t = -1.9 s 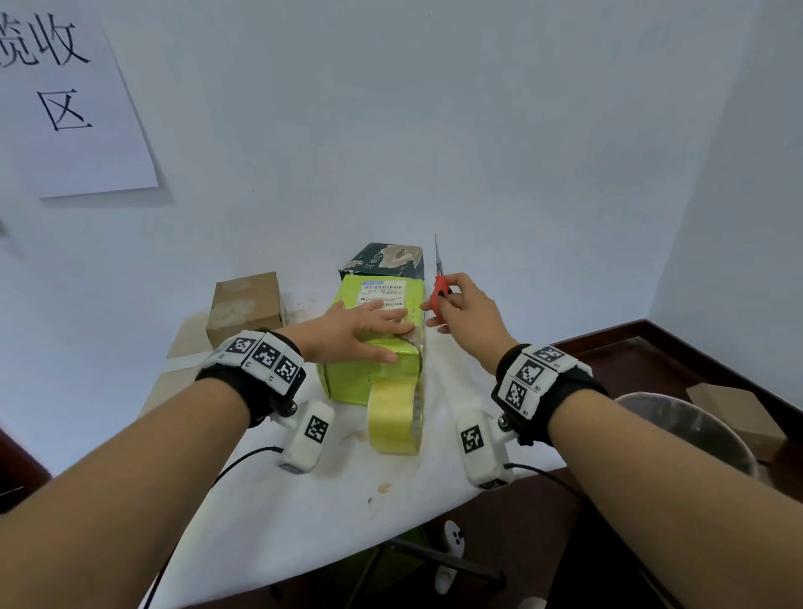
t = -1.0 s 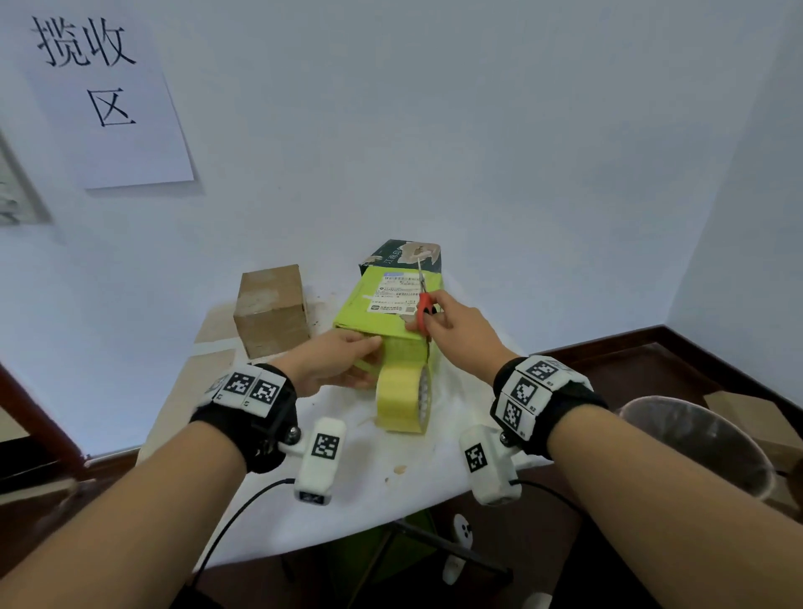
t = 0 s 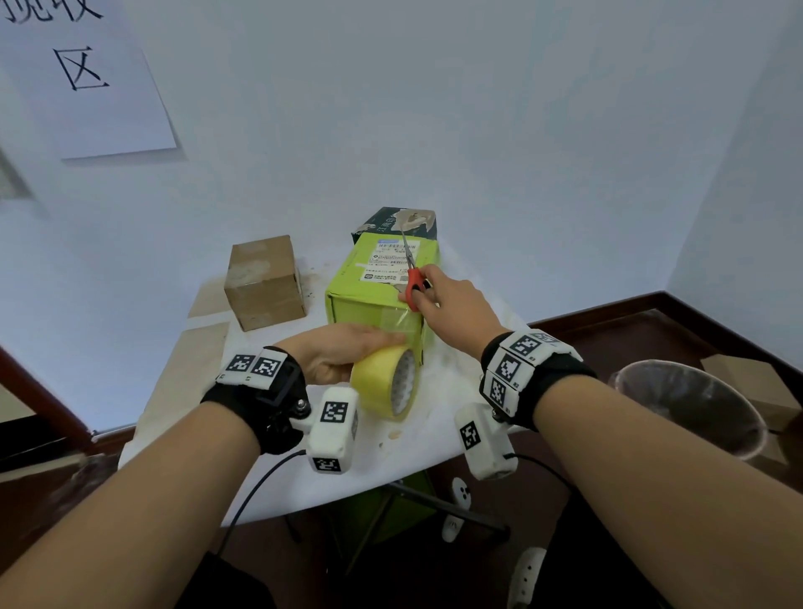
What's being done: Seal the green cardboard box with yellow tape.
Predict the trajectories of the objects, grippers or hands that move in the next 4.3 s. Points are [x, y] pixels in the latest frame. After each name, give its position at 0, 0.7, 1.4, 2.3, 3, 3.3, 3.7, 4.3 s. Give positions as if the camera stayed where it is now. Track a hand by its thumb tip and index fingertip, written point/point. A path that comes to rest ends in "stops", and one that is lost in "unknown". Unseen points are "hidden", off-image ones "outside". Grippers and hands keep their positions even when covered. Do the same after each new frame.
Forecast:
yellow tape roll: [385, 382] [382, 373] [380, 375] [379, 369] [377, 373] [317, 366] [312, 365] [303, 353]
red-handled scissors: [413, 276] [430, 260] [437, 324] [425, 320] [422, 328] [447, 308] [478, 328] [465, 342]
left hand: [406, 332]/[411, 345] [397, 337]/[403, 339] [399, 335]/[405, 334] [396, 337]/[403, 341] [389, 344]/[400, 345] [346, 338]/[343, 334] [336, 335]/[340, 337] [357, 298]/[366, 310]
right hand: [411, 290]/[412, 282] [428, 271]/[422, 266] [415, 333]/[437, 346] [418, 338]/[424, 340] [412, 345]/[419, 352] [444, 330]/[450, 336] [465, 340]/[474, 349] [467, 329]/[478, 333]

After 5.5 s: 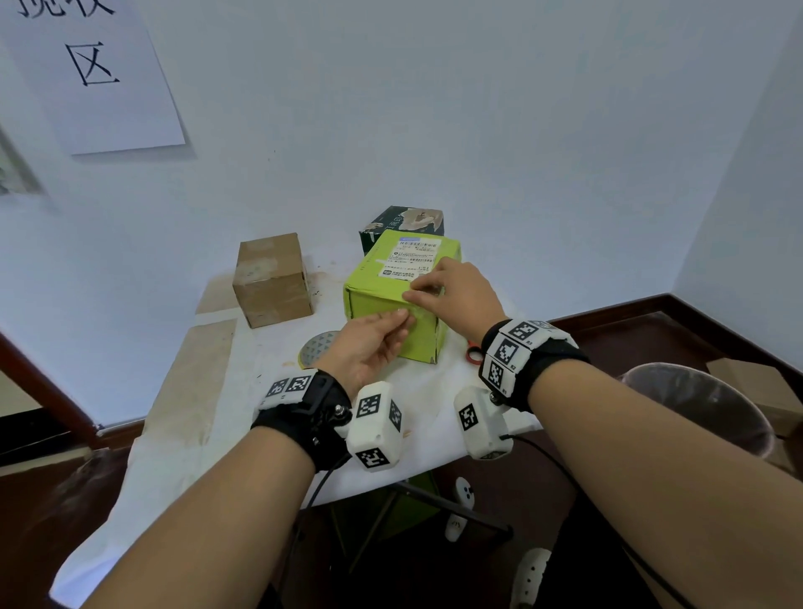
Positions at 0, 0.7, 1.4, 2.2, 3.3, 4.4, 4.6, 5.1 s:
lime green cardboard box: [400, 291] [400, 288] [403, 293] [413, 293] [413, 292] [441, 302] [437, 306] [429, 311]
red-handled scissors: [474, 354] [474, 354] [474, 354] [474, 354] [474, 354] [496, 350] [503, 348] [502, 341]
left hand: [408, 312]/[408, 314] [405, 312]/[409, 314] [367, 290]/[374, 287] [381, 293]/[395, 288] [422, 314]/[410, 310] [390, 313]/[387, 311] [381, 310]/[378, 309] [385, 322]/[383, 318]
right hand: [401, 293]/[409, 288] [401, 302]/[413, 291] [399, 308]/[416, 295] [442, 278]/[424, 275] [420, 306]/[414, 296] [504, 353]/[513, 345] [505, 343]/[517, 333] [495, 263]/[476, 233]

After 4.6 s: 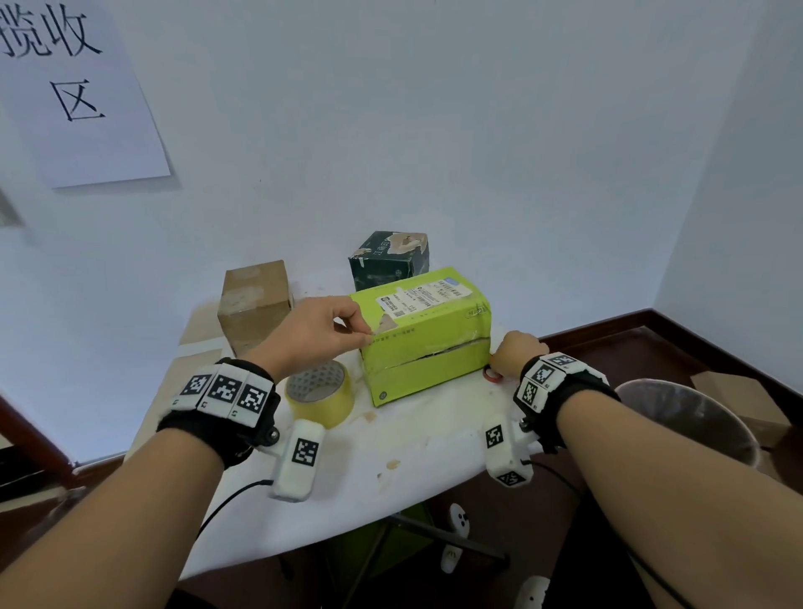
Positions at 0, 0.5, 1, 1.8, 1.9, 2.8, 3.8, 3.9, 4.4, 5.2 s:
lime green cardboard box: [423, 334] [411, 343] [406, 344] stops
left hand: [367, 339]/[364, 339] [372, 351]/[370, 347] [362, 358]/[363, 335] stops
right hand: [493, 367]/[504, 356] [479, 289]/[460, 260] [371, 343]/[363, 319] [368, 349]/[370, 327] [370, 349]/[370, 328] [368, 350]/[371, 331] [365, 356]/[367, 332] stops

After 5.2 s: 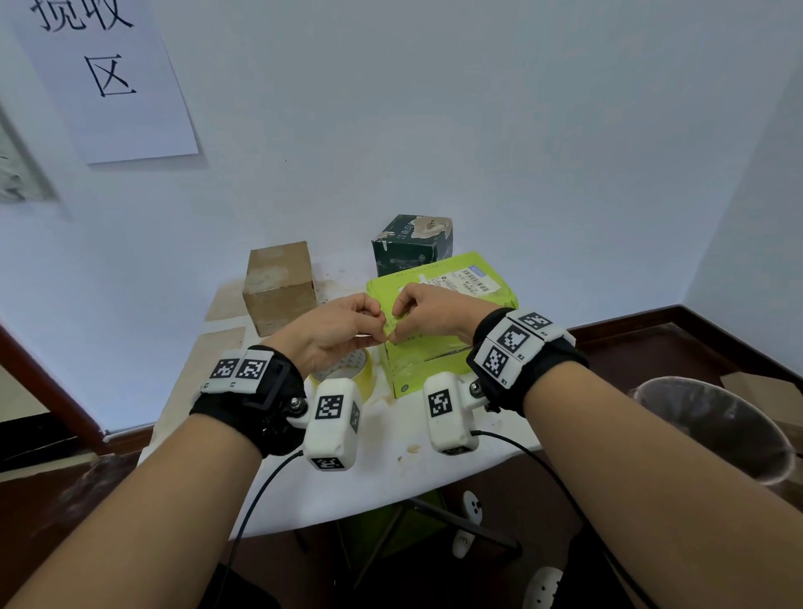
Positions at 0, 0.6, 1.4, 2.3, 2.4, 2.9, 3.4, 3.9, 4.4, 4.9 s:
yellow tape roll: [345, 372] [345, 372] [345, 372] [341, 379] [342, 379] [327, 265] [379, 233] [404, 236] [435, 257] [490, 349]
left hand: [381, 340]/[381, 315] [382, 340]/[380, 316] [381, 340]/[379, 316] [358, 368]/[332, 375] [353, 404]/[331, 393] [320, 308]/[318, 308] [371, 283]/[381, 271] [393, 282]/[396, 276] [374, 288]/[411, 274] [396, 294]/[385, 276]
right hand: [385, 340]/[391, 316] [394, 336]/[394, 315] [395, 327]/[393, 317] [418, 285]/[397, 286] [423, 287]/[398, 286] [385, 216]/[387, 220] [405, 221]/[408, 216] [421, 203]/[410, 197] [442, 222]/[435, 221] [468, 315]/[476, 315]

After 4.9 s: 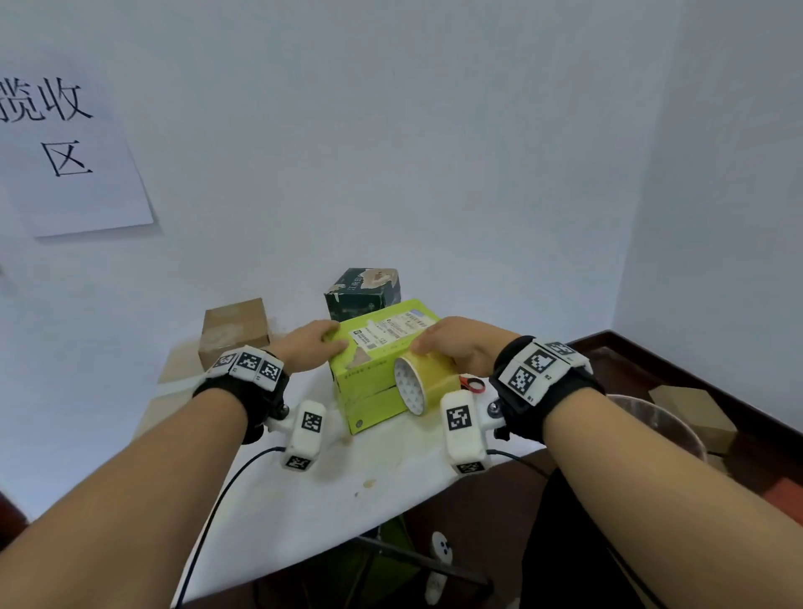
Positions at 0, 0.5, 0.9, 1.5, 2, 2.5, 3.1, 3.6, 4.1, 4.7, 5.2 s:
lime green cardboard box: [386, 364] [368, 355] [367, 353] [332, 372] [330, 383] stops
yellow tape roll: [427, 380] [408, 370] [407, 370] [415, 353] [418, 356] [429, 343] [400, 315] [389, 313] [387, 311] [377, 309] [388, 316]
left hand: [345, 340]/[335, 324] [308, 338]/[326, 351] [325, 336]/[317, 319] [333, 371]/[324, 353] [337, 401]/[347, 351] [376, 378]/[337, 361] [384, 295]/[392, 275] [378, 287]/[374, 284] [367, 295]/[369, 292] [349, 283]/[356, 283] [361, 275]/[362, 281]
right hand: [408, 353]/[417, 352] [397, 338]/[399, 336] [398, 341]/[399, 336] [412, 327]/[409, 332] [418, 327]/[412, 332] [426, 310]/[418, 310] [401, 295]/[383, 287] [382, 291]/[371, 283] [379, 301]/[373, 276] [371, 306]/[378, 252] [373, 292]/[388, 263]

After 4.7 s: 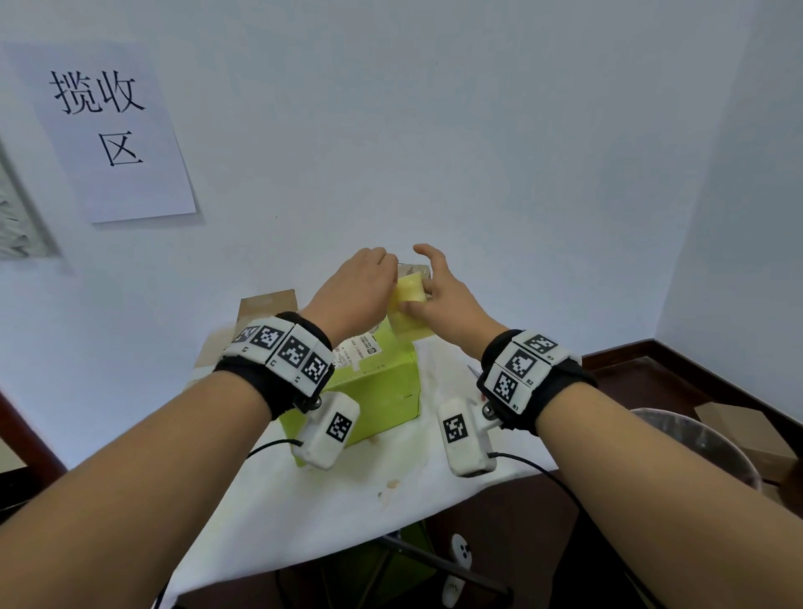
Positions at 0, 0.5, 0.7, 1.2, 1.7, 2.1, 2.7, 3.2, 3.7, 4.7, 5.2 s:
lime green cardboard box: [360, 387] [360, 387] [360, 387] [360, 387] [352, 383] [346, 344] [357, 356] [365, 354] [366, 353] [369, 354] [369, 362]
yellow tape roll: [409, 308] [420, 315] [418, 319] [419, 329] [446, 372] [417, 371] [443, 404] [457, 382] [457, 380] [463, 382] [446, 377]
left hand: [382, 279]/[389, 280] [395, 272]/[394, 278] [407, 278]/[398, 267] [394, 272]/[393, 277] [335, 339]/[309, 332] [326, 321]/[303, 305] [387, 349]/[393, 323] [387, 342]/[424, 317] [405, 339]/[427, 320] [431, 319]/[414, 326] [433, 313]/[423, 330]
right hand: [402, 304]/[412, 248] [405, 290]/[422, 260] [407, 287]/[418, 269] [400, 282]/[413, 295] [422, 332]/[426, 334] [396, 332]/[401, 336] [419, 365]/[425, 369] [449, 342]/[451, 348] [454, 341]/[457, 347] [457, 339]/[457, 347] [439, 328]/[439, 336]

